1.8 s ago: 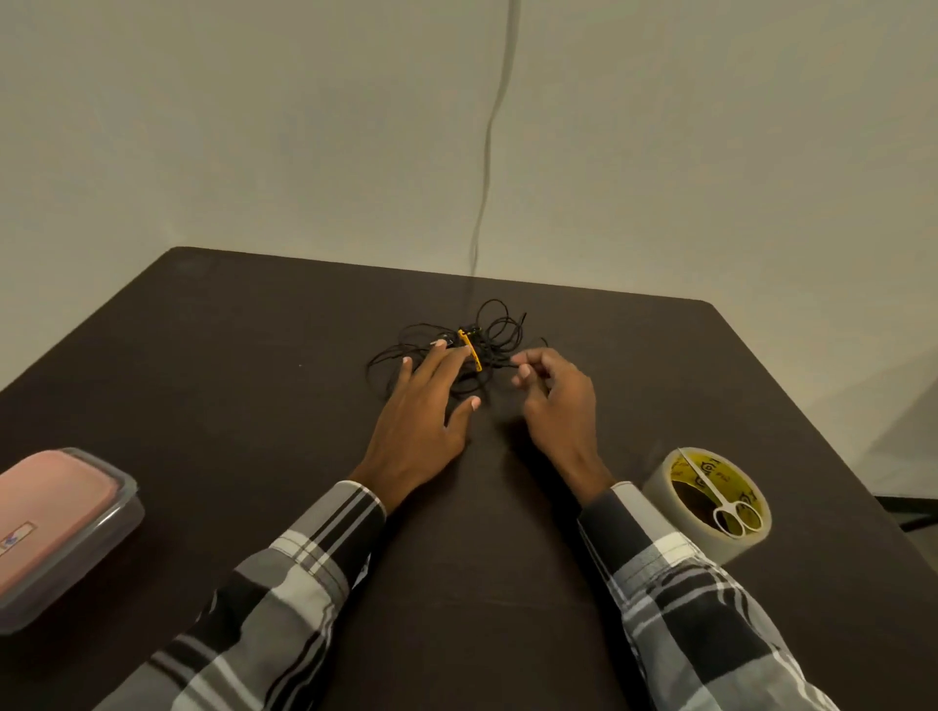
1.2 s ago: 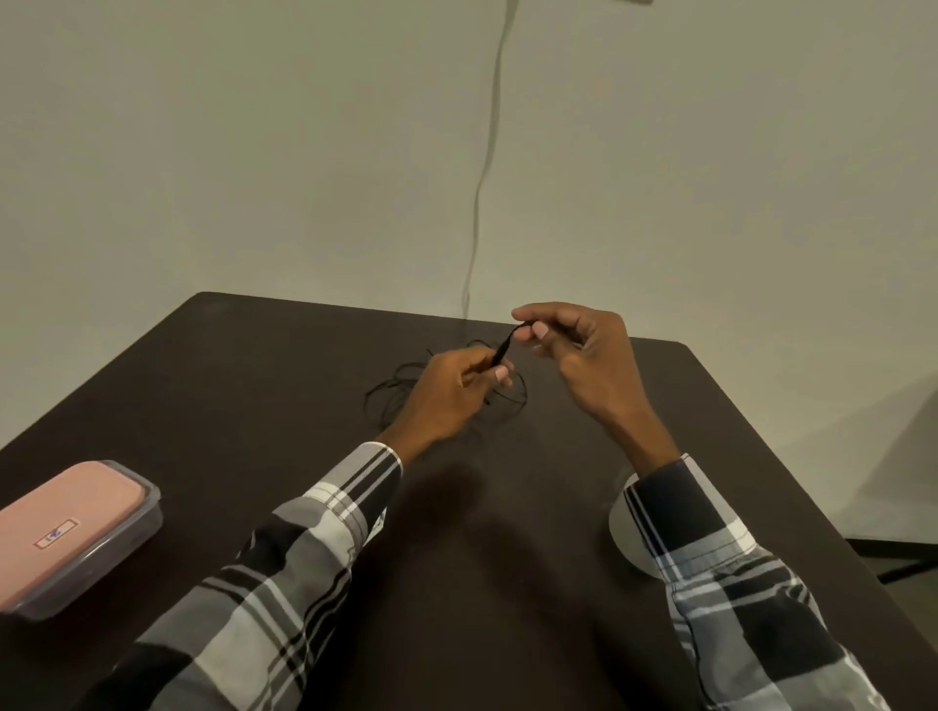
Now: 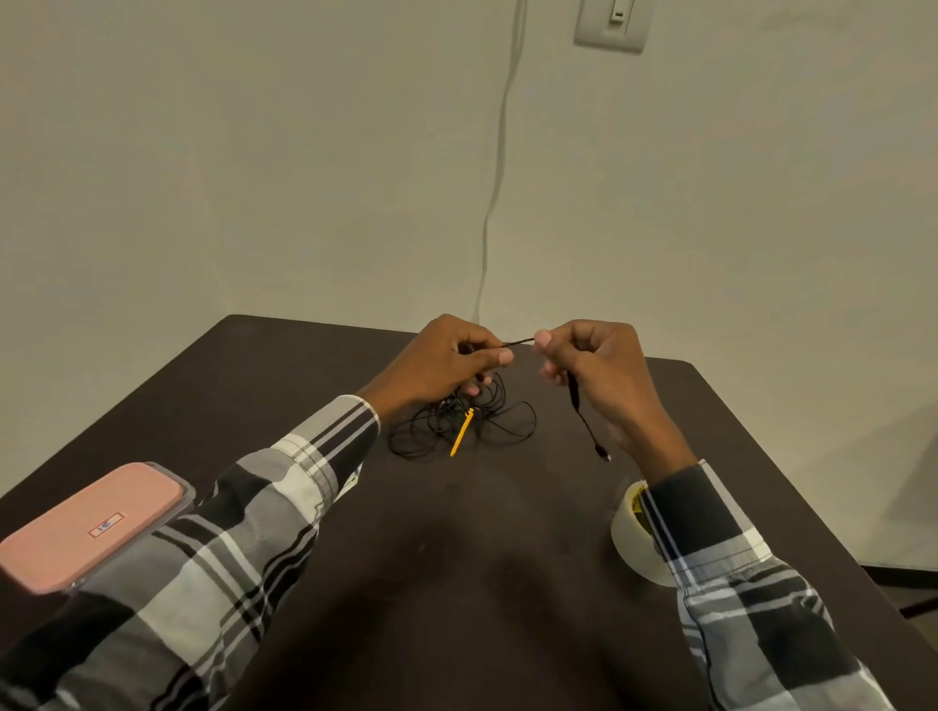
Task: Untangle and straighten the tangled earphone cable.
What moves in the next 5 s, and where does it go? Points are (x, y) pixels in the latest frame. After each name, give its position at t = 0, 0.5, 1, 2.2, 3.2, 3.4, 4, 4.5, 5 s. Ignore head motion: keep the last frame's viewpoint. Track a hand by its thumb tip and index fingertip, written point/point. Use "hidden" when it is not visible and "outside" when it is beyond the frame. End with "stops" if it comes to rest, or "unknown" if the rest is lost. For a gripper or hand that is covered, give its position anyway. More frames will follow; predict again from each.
black earphones with yellow cable tie: (469, 410) (453, 387) (435, 382) (426, 301) (442, 390) (449, 389) (483, 308) (495, 357) (529, 230)
left hand: (507, 354)/(504, 364) (453, 356)/(458, 362) (456, 294)/(463, 307) (422, 304)/(427, 319) (470, 288)/(477, 310) (460, 292)/(471, 316) (434, 295)/(439, 318) (489, 280)/(485, 304) (441, 276)/(443, 305)
right hand: (540, 332)/(538, 354) (615, 272)/(598, 302) (562, 351)/(553, 356) (621, 267)/(602, 273) (531, 239)/(517, 268) (566, 207)/(547, 239) (568, 276)/(562, 303) (477, 283)/(477, 297) (645, 159)/(631, 190)

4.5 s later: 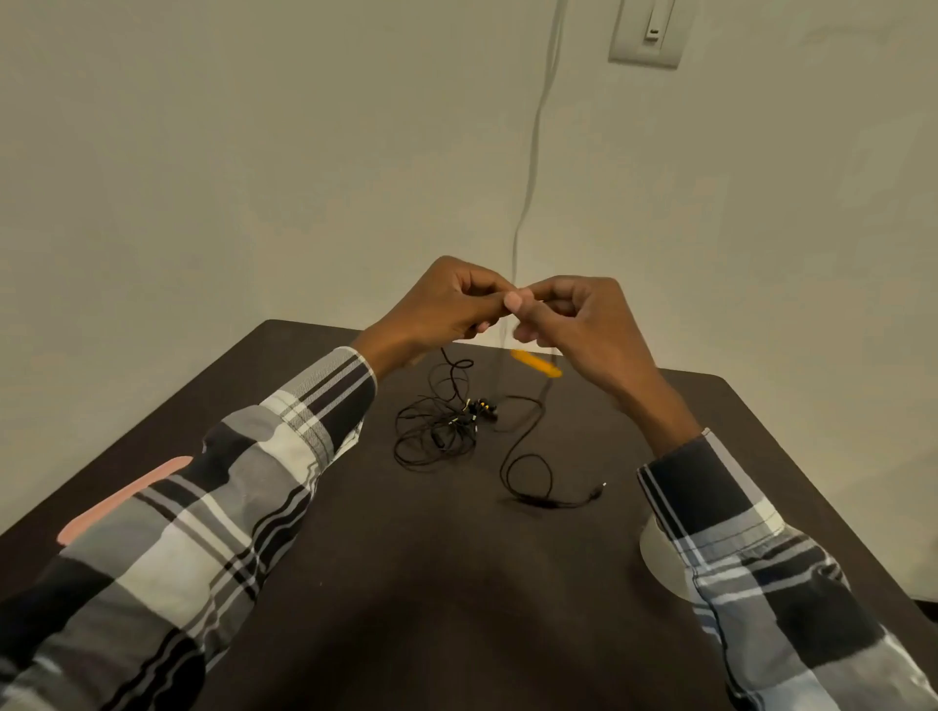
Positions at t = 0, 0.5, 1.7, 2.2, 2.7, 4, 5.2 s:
black earphones with yellow cable tie: (528, 367) (565, 243) (549, 240) (609, 210) hidden (595, 327) (577, 208)
left hand: (523, 292)/(518, 315) (476, 287)/(477, 315) (519, 258)/(523, 283) (485, 311)/(486, 316) unknown
right hand: (512, 294)/(511, 308) (682, 175)/(668, 205) (602, 192)/(584, 224) (754, 107)/(716, 152) unknown

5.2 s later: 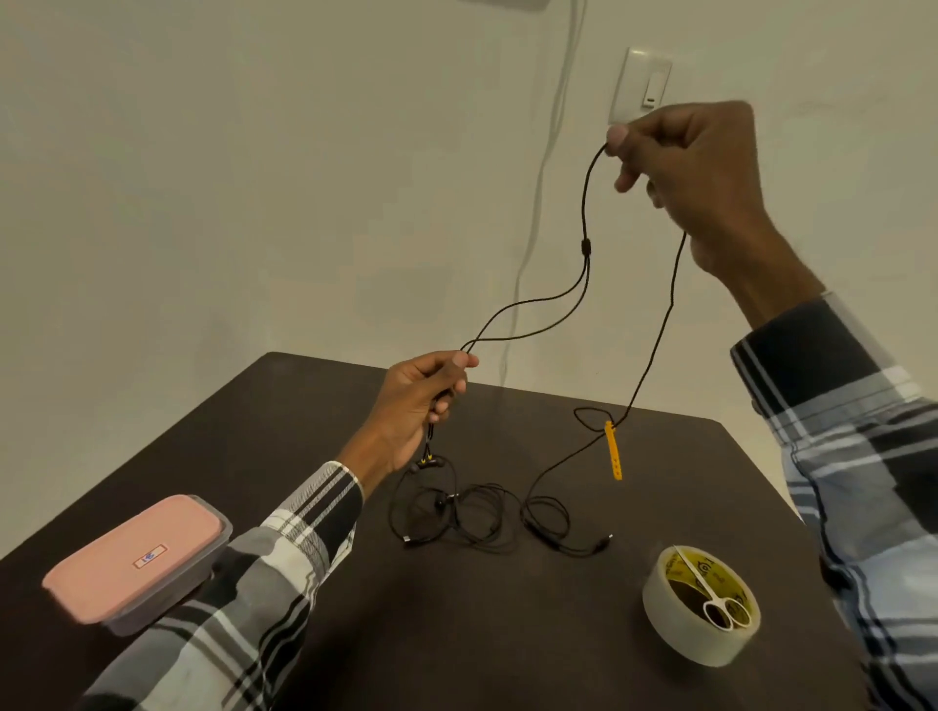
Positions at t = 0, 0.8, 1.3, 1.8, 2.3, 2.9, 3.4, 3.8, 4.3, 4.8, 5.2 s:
black earphones with yellow cable tie: (585, 264) (587, 285) (531, 414) (514, 312) (520, 309) (512, 317) (519, 321) (536, 334) (520, 292) (521, 305) (553, 411)
left hand: (466, 358)/(478, 364) (497, 344)/(519, 390) (519, 319)/(518, 366) (465, 361)/(481, 385) (448, 407)/(460, 403) (504, 327)/(520, 341) (449, 333)/(468, 346) (461, 315)/(467, 312) (460, 290)/(469, 295) (412, 334)/(422, 334) (543, 325)/(549, 324)
right hand: (612, 127)/(608, 153) (622, 134)/(604, 136) (504, 329)/(494, 354) (554, 252)/(550, 276) (553, 250)/(570, 268) (515, 297)/(536, 316) (569, 318)/(599, 342) (551, 308)/(567, 325) (574, 293)/(585, 316) (630, 291)/(638, 315) (545, 323)/(557, 345)

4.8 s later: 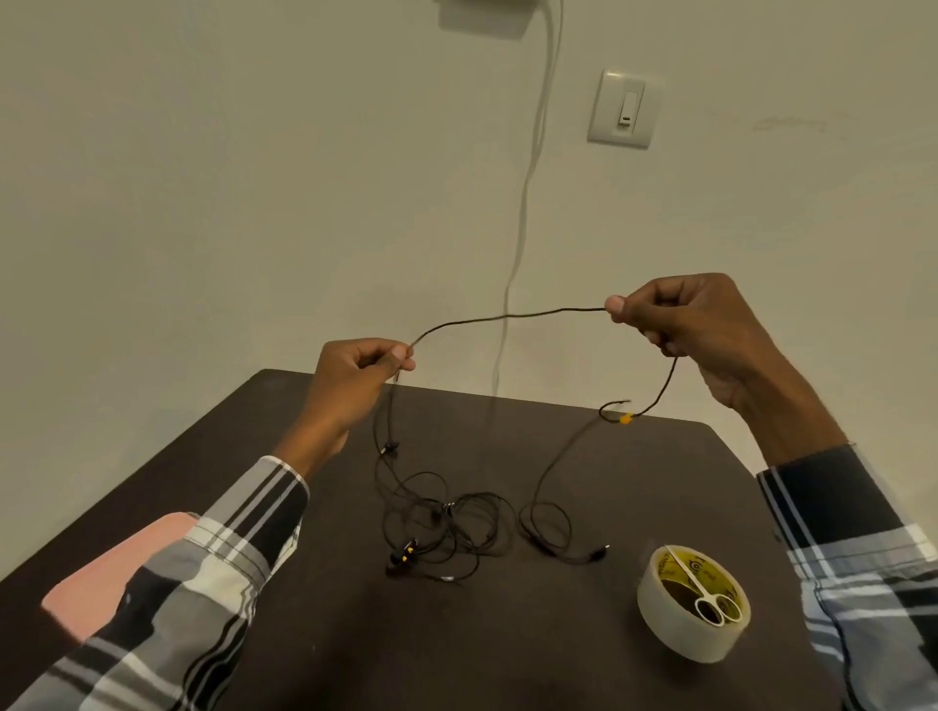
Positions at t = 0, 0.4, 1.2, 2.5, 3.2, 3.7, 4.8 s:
black earphones with yellow cable tie: (507, 315) (540, 416) (503, 331) (514, 346) (512, 325) (485, 366) (470, 483)
left hand: (404, 346)/(413, 346) (528, 334)/(534, 332) (412, 348)/(418, 352) (493, 341)/(499, 346) (402, 336)/(408, 338) (385, 392)/(403, 391) (426, 375)/(430, 377)
right hand: (608, 299)/(617, 321) (529, 331)/(542, 353) (586, 330)/(598, 349) (532, 356)/(540, 376) (630, 310)/(623, 342) (601, 301)/(597, 361) (569, 347)/(571, 378)

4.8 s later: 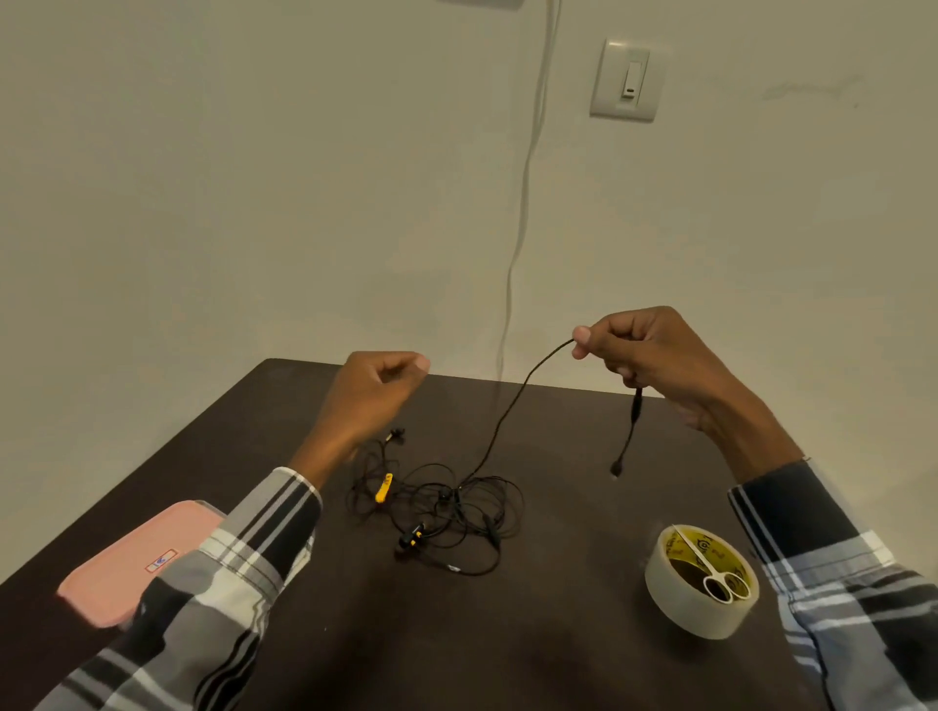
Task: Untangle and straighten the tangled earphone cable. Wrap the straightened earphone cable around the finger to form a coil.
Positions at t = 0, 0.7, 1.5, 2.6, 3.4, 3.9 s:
black earphones with yellow cable tie: (476, 466) (450, 462) (483, 463) (589, 530) (548, 474) (468, 452)
left hand: (429, 360)/(433, 361) (471, 330)/(477, 335) (518, 347)/(526, 360) (477, 323)/(504, 368) (525, 334)/(561, 359) (478, 295)/(516, 312)
right hand: (575, 327)/(576, 358) (543, 370)/(546, 382) (566, 364)/(555, 367) (568, 348)/(557, 338) (533, 373)/(509, 365) (495, 407)/(484, 412)

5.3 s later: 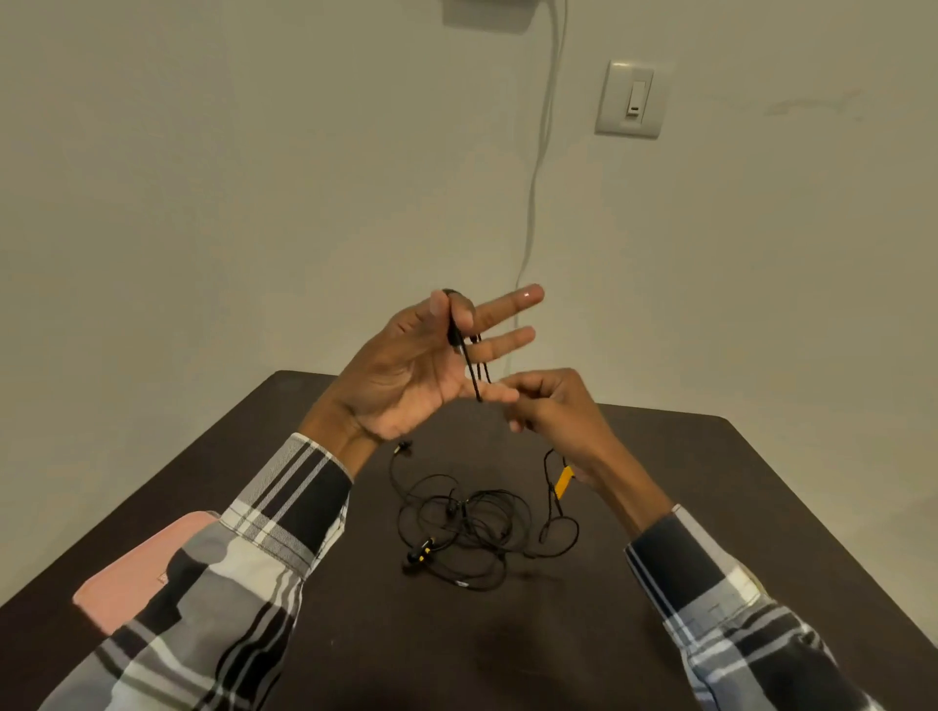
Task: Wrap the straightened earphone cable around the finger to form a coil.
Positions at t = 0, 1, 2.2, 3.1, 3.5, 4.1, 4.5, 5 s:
black earphones with yellow cable tie: (478, 374) (523, 404) (473, 353) (474, 347) (468, 353) (457, 349) (442, 365) (491, 389)
left hand: (472, 303)/(492, 333) (506, 425)/(508, 460) (408, 277)/(419, 309) (402, 280)/(415, 302) (426, 278)/(429, 301) (416, 275)/(419, 296) (426, 290)/(437, 311) (474, 381)/(470, 401)
right hand: (494, 391)/(484, 401) (544, 365)/(538, 377) (534, 400)/(533, 406) (563, 411)/(557, 450) (540, 442)/(532, 474) (556, 466)/(560, 474) (558, 451)/(550, 477) (603, 407)/(594, 431)

